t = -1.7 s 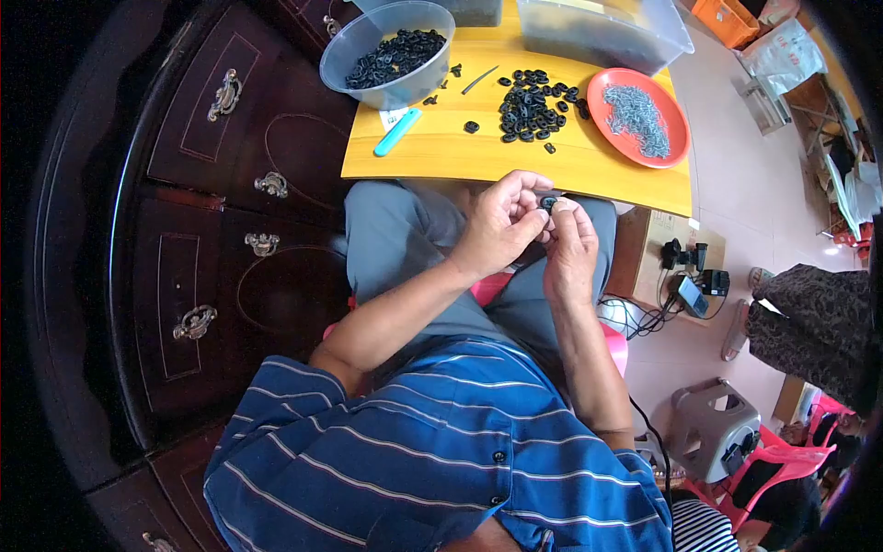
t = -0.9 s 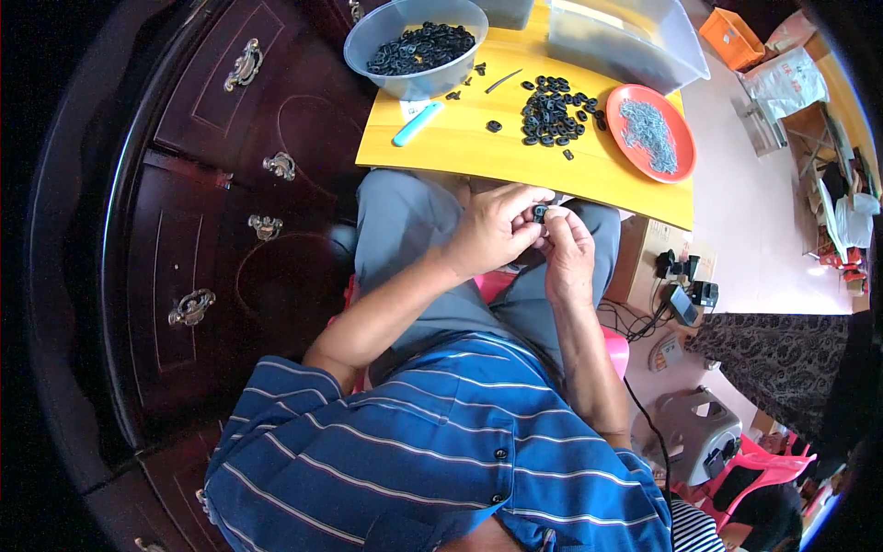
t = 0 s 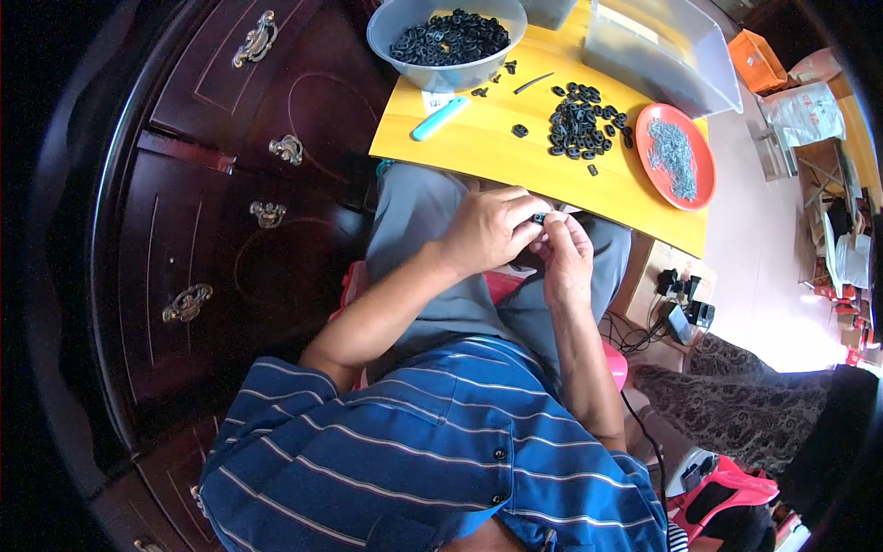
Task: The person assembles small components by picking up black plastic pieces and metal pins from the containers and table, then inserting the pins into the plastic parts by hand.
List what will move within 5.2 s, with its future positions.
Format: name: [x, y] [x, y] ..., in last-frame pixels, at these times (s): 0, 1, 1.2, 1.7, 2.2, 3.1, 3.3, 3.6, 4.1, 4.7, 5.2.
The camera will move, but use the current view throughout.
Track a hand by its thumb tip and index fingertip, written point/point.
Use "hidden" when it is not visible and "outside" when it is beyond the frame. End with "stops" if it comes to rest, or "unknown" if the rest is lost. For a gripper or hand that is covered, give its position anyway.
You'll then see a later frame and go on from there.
black oval plastic buckle: [539, 218] [522, 130] stops
small black plastic insert: [592, 170] [592, 170] [592, 169] hidden hidden hidden hidden hidden [601, 182] [564, 216] [549, 216]
left hand: [539, 223]/[545, 211] [525, 141]/[524, 128] [528, 146]/[533, 123] [655, 160]/[654, 156] [665, 182]/[663, 181] [660, 173]/[658, 172] [660, 173]/[661, 176] [661, 176]/[659, 175] [592, 162]/[586, 155] [560, 208]/[562, 203] [548, 205]/[546, 203]
right hand: [554, 216]/[542, 220] [598, 184]/[602, 186] [594, 175]/[606, 174] [591, 179]/[600, 171] [589, 180]/[598, 174] [589, 179]/[601, 171] [586, 181]/[598, 174] [588, 179]/[599, 171] [608, 179]/[601, 175] [569, 207]/[560, 211] [556, 210]/[550, 208]

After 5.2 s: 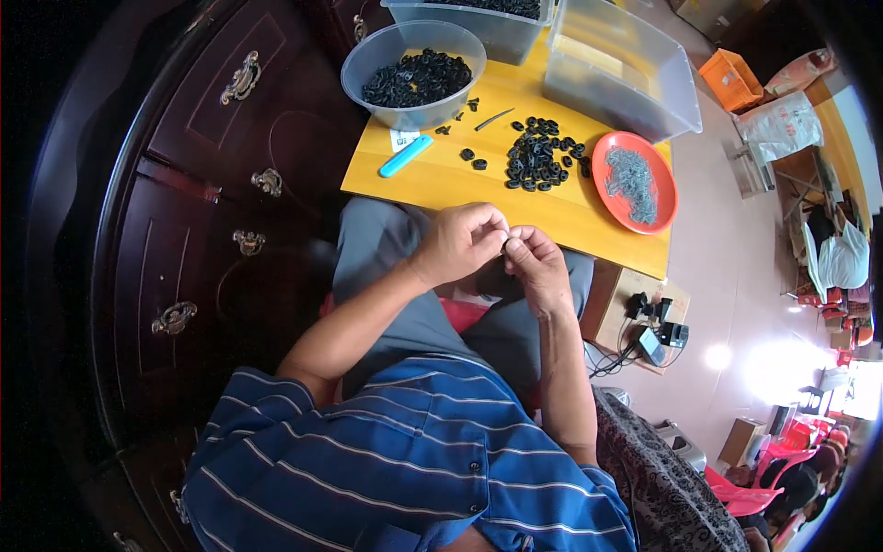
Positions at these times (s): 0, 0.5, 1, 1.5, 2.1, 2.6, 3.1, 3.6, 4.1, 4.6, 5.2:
small black plastic insert: [505, 246] [505, 241] [502, 244] [502, 244] [509, 242] [519, 236] [533, 231] [536, 229] [535, 229] [532, 231] [524, 235]
small metal pin: [508, 235] [502, 235] [502, 238] [503, 239] [508, 239] [519, 233] [536, 227] [539, 225] [538, 225] [534, 227] [527, 229]
black oval plastic ring: [512, 184] [512, 184] [512, 184] [512, 184] [512, 184] [512, 184] [514, 184] [511, 186] [510, 195] [508, 204] [506, 208]
left hand: [503, 235]/[501, 233] [496, 234]/[493, 237] [494, 235]/[493, 237] [495, 236]/[495, 237] [501, 240]/[499, 240] [511, 230]/[510, 231] [508, 197]/[512, 182] [515, 194]/[512, 185] [514, 195]/[518, 192] [506, 210]/[515, 205] [503, 212]/[511, 204]
right hand: [512, 240]/[507, 238] [511, 242]/[507, 232] [510, 242]/[512, 234] [509, 242]/[513, 236] [513, 243]/[517, 239] [524, 237]/[529, 235] [541, 229]/[547, 227] [546, 228]/[550, 226] [544, 229]/[550, 227] [540, 230]/[548, 228] [532, 233]/[536, 231]

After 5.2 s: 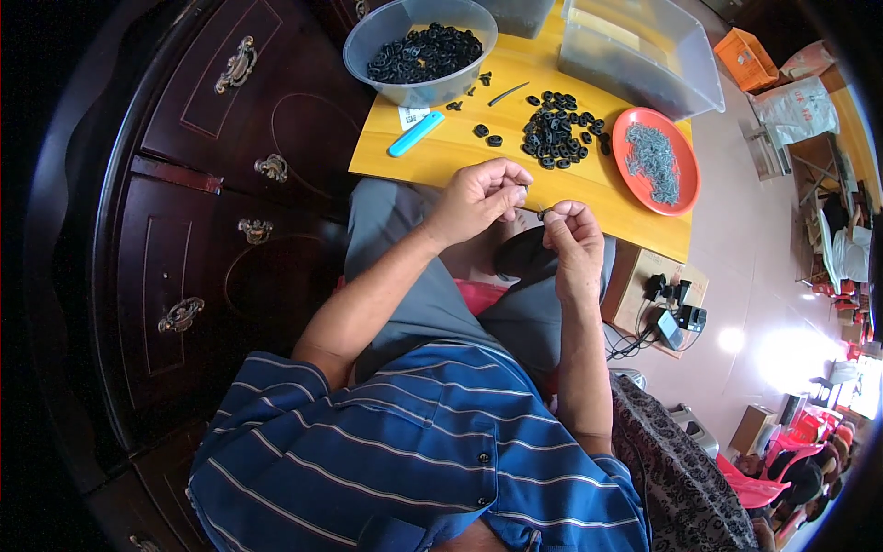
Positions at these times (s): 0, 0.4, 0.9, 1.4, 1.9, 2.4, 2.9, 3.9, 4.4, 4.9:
black oval plastic ring: [523, 188] [527, 197] [530, 202] [517, 181] hidden hidden hidden [514, 202] [516, 208] [522, 214]
left hand: [519, 192]/[528, 183] [521, 203]/[536, 190] [523, 209]/[541, 196] [514, 188]/[524, 176] [527, 202]/[533, 199] [530, 209]/[525, 214] [527, 214]/[523, 216] [513, 219]/[523, 198] [513, 226]/[527, 206] [519, 232]/[533, 213]
right hand: [550, 213]/[555, 211] [548, 215]/[552, 211] [544, 217]/[549, 212] [546, 215]/[551, 212] [543, 216]/[548, 212] [540, 217]/[545, 213] [539, 218]/[544, 214] [538, 217]/[540, 212] stops

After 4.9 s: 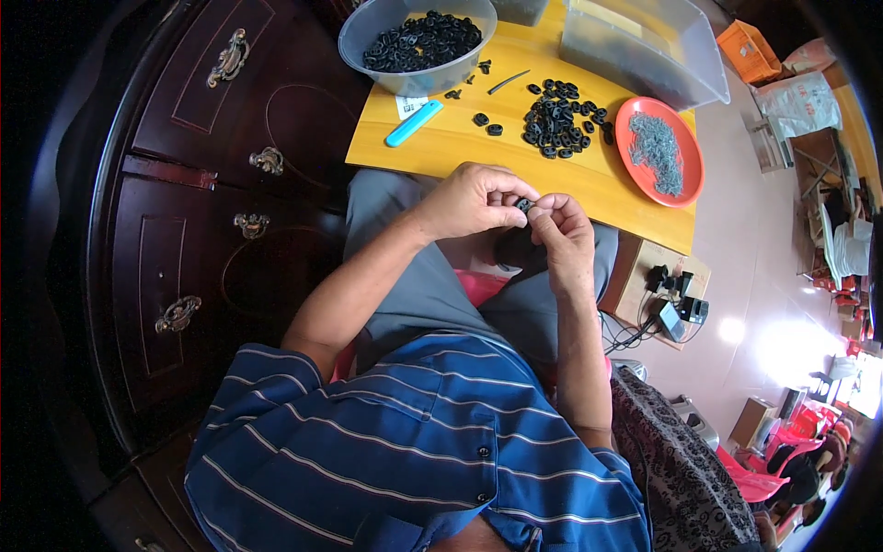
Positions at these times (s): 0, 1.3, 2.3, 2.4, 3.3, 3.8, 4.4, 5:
small black plastic insert: [528, 211] [531, 211] [533, 209] [533, 209] [502, 171] [495, 145] hidden hidden
black oval plastic ring: [523, 204] [531, 210] [533, 209] [533, 209] [502, 171] [495, 145] hidden hidden
left hand: [520, 223]/[535, 203] [531, 220]/[539, 198] [536, 221]/[540, 203] [536, 221]/[540, 203] [505, 177]/[506, 166] [495, 155]/[496, 140] [542, 176]/[547, 152] [543, 160]/[544, 158]

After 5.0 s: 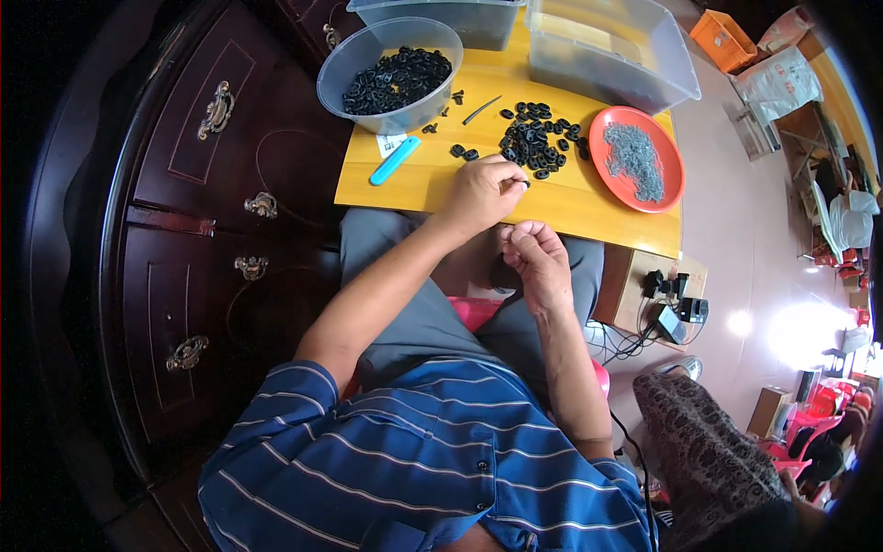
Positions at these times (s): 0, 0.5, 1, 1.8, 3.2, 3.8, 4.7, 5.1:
black oval plastic ring: [524, 184] [544, 210] [555, 206] [553, 198] stops
small black plastic insert: hidden hidden [535, 208] [557, 225] hidden [583, 231] [577, 233] [576, 234]
small metal pin: hidden hidden hidden hidden hidden [622, 177] [577, 228] [578, 231]
left hand: [521, 184]/[522, 181] [537, 209]/[538, 208] [528, 208]/[528, 213] [553, 223]/[553, 232] [615, 171]/[613, 165] [621, 176]/[620, 175] [575, 220]/[579, 213] [574, 221]/[577, 212]
right hand: [519, 234]/[517, 231] [548, 217]/[546, 213] [559, 210]/[565, 206] [564, 231]/[562, 231] [574, 243]/[574, 244] [589, 233]/[586, 227] [583, 237]/[585, 225] [579, 238]/[582, 228]

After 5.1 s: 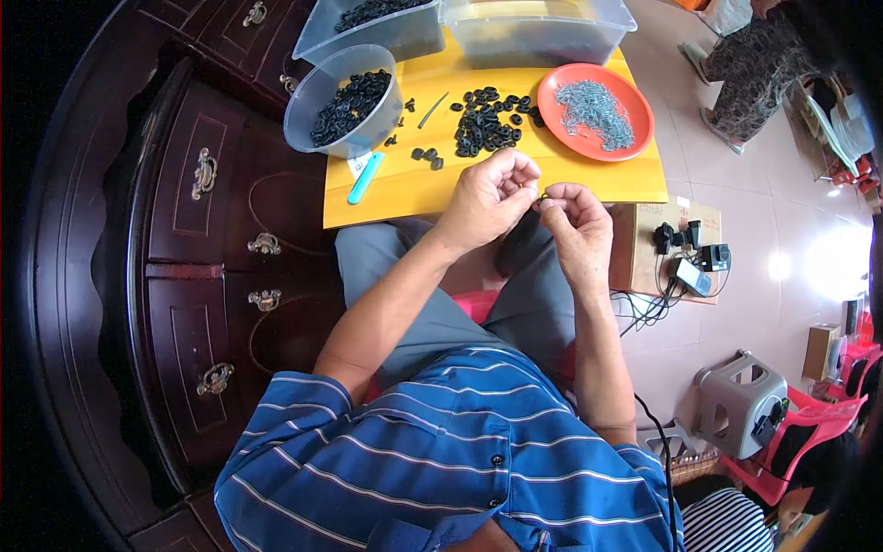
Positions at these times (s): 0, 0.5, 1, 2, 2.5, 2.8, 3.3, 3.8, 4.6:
black oval plastic ring: [514, 172] [514, 172] [514, 172] [531, 183] [527, 182] [528, 183] [530, 187] [534, 189] [540, 198]
small black plastic insert: [542, 200] [543, 199] [560, 193] [554, 193] [546, 196] stops
small metal pin: [539, 196] [542, 195] [564, 187] [557, 189] [548, 192] [548, 192] [545, 194] [546, 196] hidden
left hand: [533, 188]/[533, 178] [536, 192]/[539, 179] [508, 180]/[509, 162] [530, 194]/[538, 177] [525, 192]/[532, 174] [526, 196]/[531, 175] [529, 198]/[535, 178] [533, 200]/[539, 178] [541, 219]/[548, 189]
right hand: [546, 204]/[548, 193] [546, 203]/[547, 197] [570, 192]/[572, 182] [563, 193]/[562, 185] [555, 195]/[554, 187] [554, 195]/[551, 187] [551, 198]/[548, 190] [551, 197]/[551, 191] [548, 197]/[540, 196]

